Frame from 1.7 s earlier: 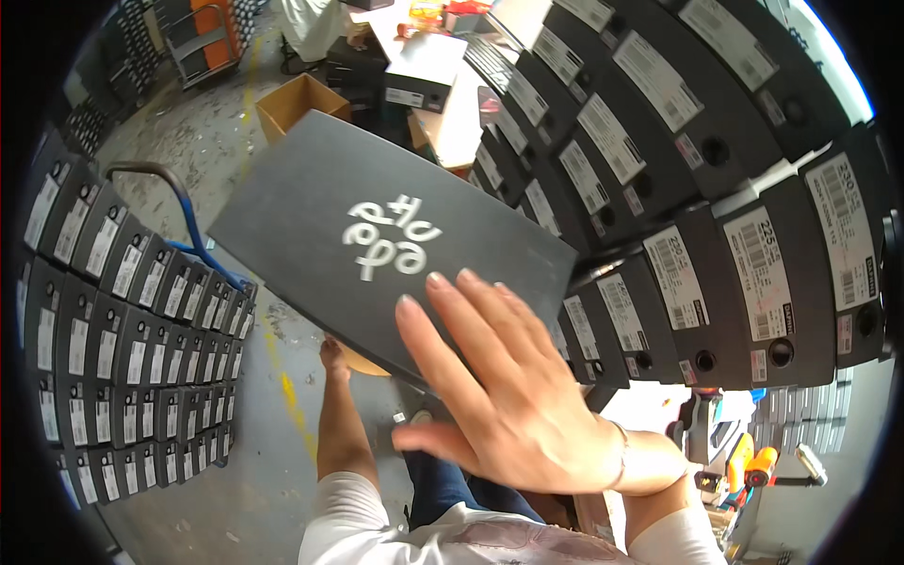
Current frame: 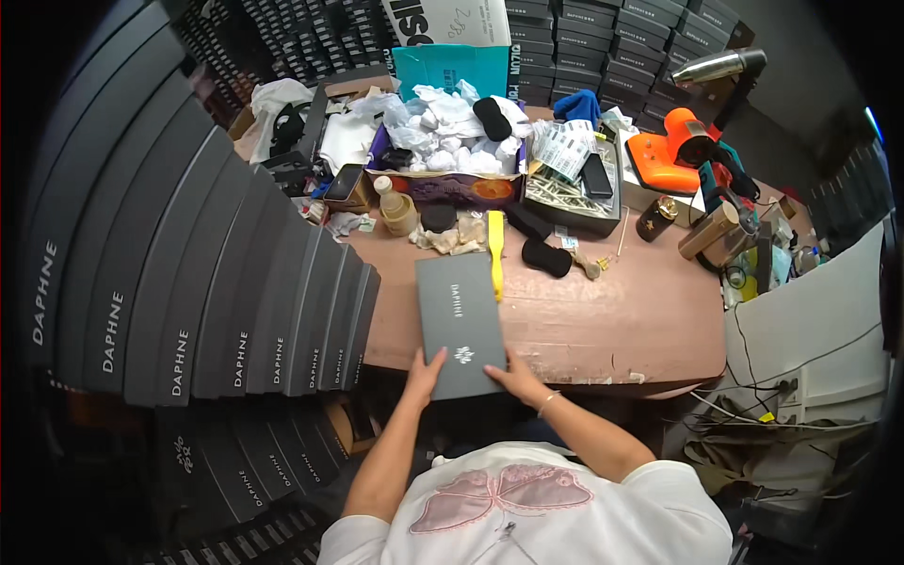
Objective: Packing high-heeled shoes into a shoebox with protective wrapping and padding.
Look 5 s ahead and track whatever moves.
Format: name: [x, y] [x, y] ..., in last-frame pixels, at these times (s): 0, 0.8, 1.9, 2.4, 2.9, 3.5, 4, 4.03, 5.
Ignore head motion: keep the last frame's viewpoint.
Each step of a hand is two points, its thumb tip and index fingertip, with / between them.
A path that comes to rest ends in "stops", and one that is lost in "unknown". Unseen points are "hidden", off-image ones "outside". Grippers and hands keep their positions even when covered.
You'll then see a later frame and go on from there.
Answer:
dark gray shoebox base: [462, 332] [475, 266] [475, 266] [490, 316] [509, 320] [498, 289] stops
dark gray shoebox lid: [460, 322] [415, 332] stops
silver and black high-heeled shoe: hidden [486, 315] [478, 344] [573, 356] [606, 425] [503, 374] [482, 351] [479, 351] [470, 341]
crumpled white paper wad: hidden hidden [595, 364] [595, 364] [595, 364] [595, 364] [499, 329] [512, 316] [489, 268]
left hand: [444, 347]/[434, 340] [398, 333]/[380, 305] [477, 330]/[479, 327] [471, 388]/[472, 378] [494, 344]/[473, 345] [482, 346]/[510, 349] [465, 334]/[491, 335] [458, 334]/[487, 334] [471, 350]/[475, 334]
right hand: [481, 364]/[492, 342] [451, 382]/[456, 345] [513, 334]/[488, 301] [599, 395]/[595, 374] [623, 468]/[616, 447] [535, 404]/[526, 385] [506, 327]/[497, 303] [511, 316]/[505, 291] [489, 275]/[479, 258]

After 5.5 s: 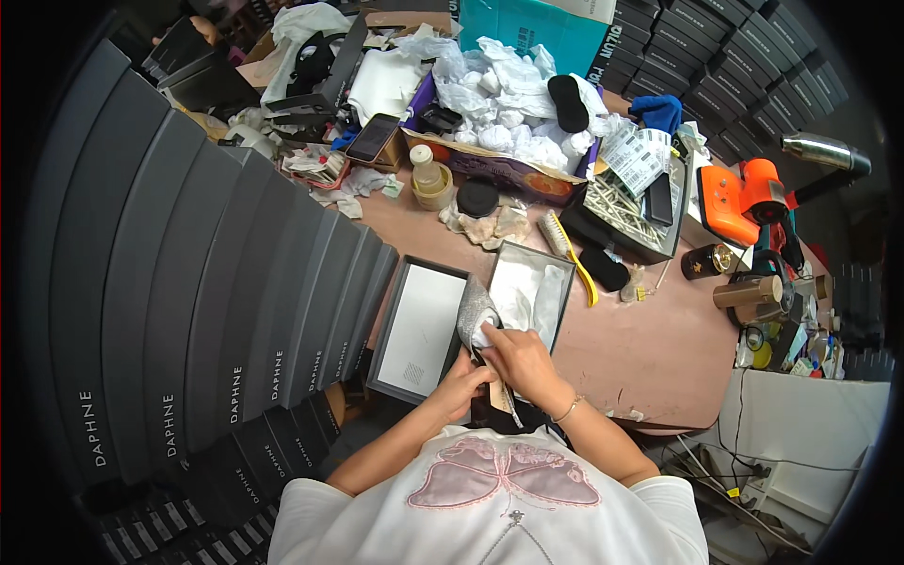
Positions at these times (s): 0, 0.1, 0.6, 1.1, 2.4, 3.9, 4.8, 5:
dark gray shoebox base: [530, 304] [530, 304] [521, 319] [512, 333] hidden [520, 321] stops
silver and black high-heeled shoe: [489, 360] [494, 359] [429, 299] [427, 247] stops
silver and black high-heeled shoe: hidden hidden hidden [537, 314] [490, 447] [461, 362] [434, 329] [446, 329]
white tissue shoe sleeve: hidden hidden hidden hidden [453, 403] [398, 287] stops
crumpled white paper wad: [483, 333] [490, 326] [431, 273] hidden hidden hidden hidden hidden
left hand: [492, 372]/[485, 338] [498, 374]/[492, 338] [436, 311]/[426, 287] [481, 387]/[468, 368] [392, 405]/[409, 372] [457, 361]/[453, 335] [434, 330]/[435, 320] [442, 323]/[452, 320]
right hand: [486, 347]/[492, 326] [490, 340]/[499, 323] [516, 373]/[517, 346] [550, 325]/[546, 303] [490, 470]/[501, 442] [455, 325]/[461, 317] [504, 378]/[503, 372] [537, 382]/[533, 377]

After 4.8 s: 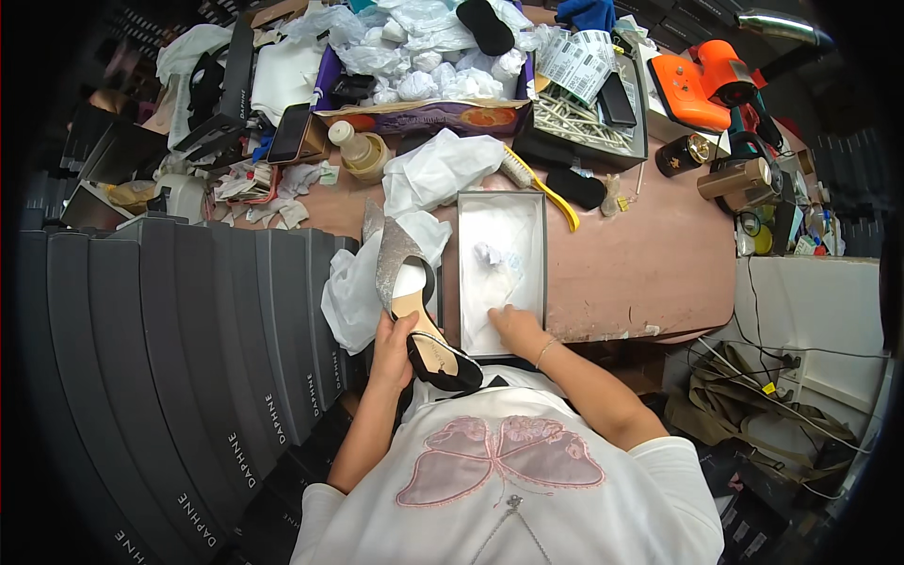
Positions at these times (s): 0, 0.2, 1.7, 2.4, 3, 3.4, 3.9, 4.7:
silver and black high-heeled shoe: [415, 311] [424, 307] [510, 263] [449, 264] [443, 262] [441, 259] [439, 276] [476, 295]
small white foam piece: hidden hidden hidden hidden hidden hidden [476, 212] [556, 275]
left hand: [415, 313]/[414, 300] [420, 303]/[430, 294] [389, 318]/[371, 295] [445, 259]/[457, 261] [442, 260]/[453, 261] [435, 255]/[445, 256] [419, 270]/[442, 258] [447, 274]/[470, 275]
right hand: [506, 331]/[503, 325] [540, 327]/[535, 323] [513, 244]/[513, 190] [454, 97]/[453, 101] [433, 112]/[434, 114] [418, 117]/[413, 110] [451, 196]/[450, 181] [559, 265]/[543, 251]

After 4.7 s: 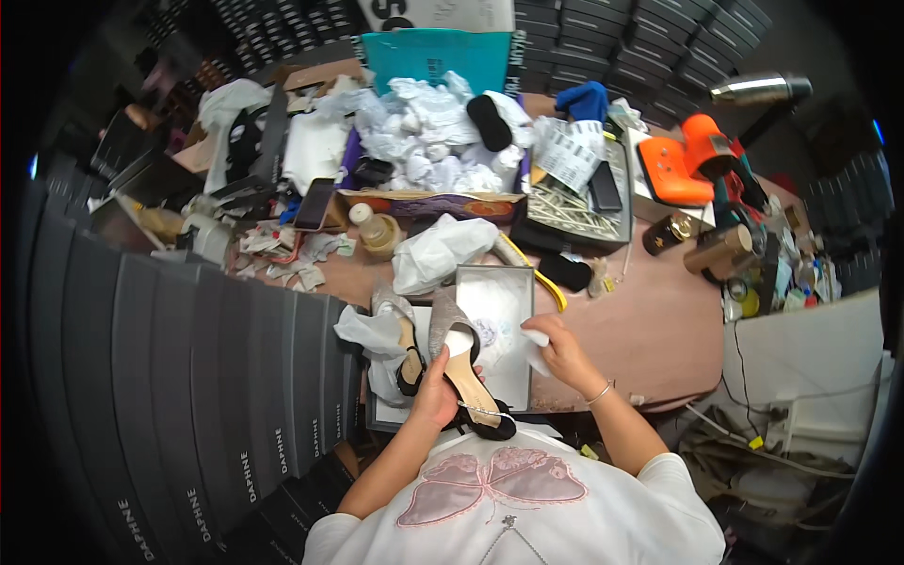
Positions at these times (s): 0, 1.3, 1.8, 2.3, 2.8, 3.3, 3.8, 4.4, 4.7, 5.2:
silver and black high-heeled shoe: [463, 364] [472, 340] [476, 352] [465, 345] [466, 335] [467, 334] [466, 311] stops
curved white foam strip: hidden [390, 162] [390, 162] [390, 162] [357, 126] [362, 125] [348, 106] [340, 152] stops
small black device: [373, 171] [373, 171] [373, 171] [373, 171] [373, 171] [363, 154] [325, 142] stops
left hand: [441, 345]/[462, 347] [463, 334]/[467, 331] [465, 341]/[475, 342] [457, 337]/[462, 333] [457, 329]/[464, 326] [459, 327]/[467, 326] [406, 284]/[394, 271] [324, 220]/[296, 213] [328, 215]/[300, 205] [328, 213]/[301, 206]
right hand: [540, 340]/[525, 328] [512, 177]/[512, 177] [523, 155]/[519, 145] [405, 171]/[395, 161] [379, 132]/[366, 121] [376, 158]/[378, 151] [353, 125]/[354, 118] [381, 189]/[376, 192] [390, 184]/[390, 186] [391, 198]/[390, 197]

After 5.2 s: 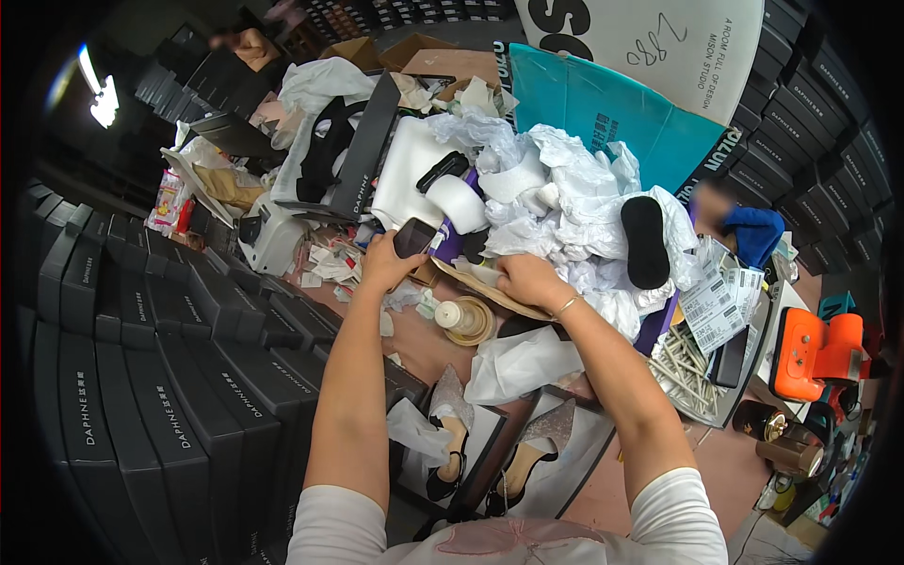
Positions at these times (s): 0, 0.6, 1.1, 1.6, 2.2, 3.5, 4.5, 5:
silver and black high-heeled shoe: [531, 455] [531, 455] [531, 455] [531, 455] [526, 475] outside [520, 526] [553, 563]
white tissue shoe sleeve: [418, 435] [418, 435] [418, 435] [418, 435] [418, 435] [418, 435] [419, 422] [403, 418]
crumpled white paper wad: hidden hidden hidden hidden hidden [493, 525] [557, 454] [557, 454]
white foam toe insert: [483, 274] [527, 326] [562, 471] [544, 548] [537, 470] hidden hidden hidden
left hand: [424, 259]/[395, 235] [423, 257]/[396, 242] [421, 242]/[395, 235] [480, 374]/[481, 366] [494, 459]/[497, 439] [473, 517]/[499, 523] [468, 423]/[478, 405] [436, 429]/[429, 406]
right hand: [504, 279]/[503, 272] [546, 324]/[543, 319] [579, 459]/[571, 454] [539, 559]/[530, 548] [520, 472]/[518, 465] [500, 529]/[504, 521] [564, 454]/[591, 426] [443, 487]/[448, 471]

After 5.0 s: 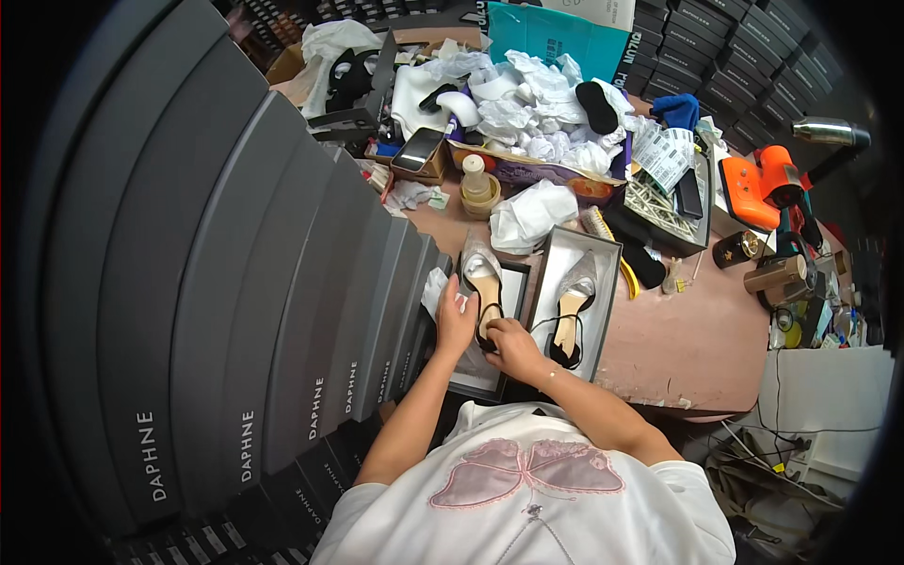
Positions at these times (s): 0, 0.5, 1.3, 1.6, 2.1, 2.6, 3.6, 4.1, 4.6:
silver and black high-heeled shoe: [484, 292] [557, 349] [594, 345] [591, 344] [587, 347] [588, 343] [550, 332] [549, 353] [550, 354]
white tissue shoe sleeve: [436, 292] [458, 313] stops
crumpled white paper wad: [480, 268] [560, 307] [583, 313] [587, 304] hidden hidden hidden hidden hidden
left hand: [469, 295]/[457, 279] [560, 348]/[569, 340] [573, 314]/[600, 313] [571, 309]/[605, 323] [567, 308]/[567, 288] [580, 304]/[560, 284] [524, 330]/[561, 340] [553, 302]/[575, 295] [556, 301]/[579, 302]
right hand: [489, 359]/[489, 337] [557, 317]/[559, 298] [595, 329]/[591, 305] [589, 314]/[597, 289] [586, 321]/[595, 272] [586, 297]/[593, 271] [585, 298]/[574, 279] [633, 297]/[633, 293] [675, 278]/[674, 262]

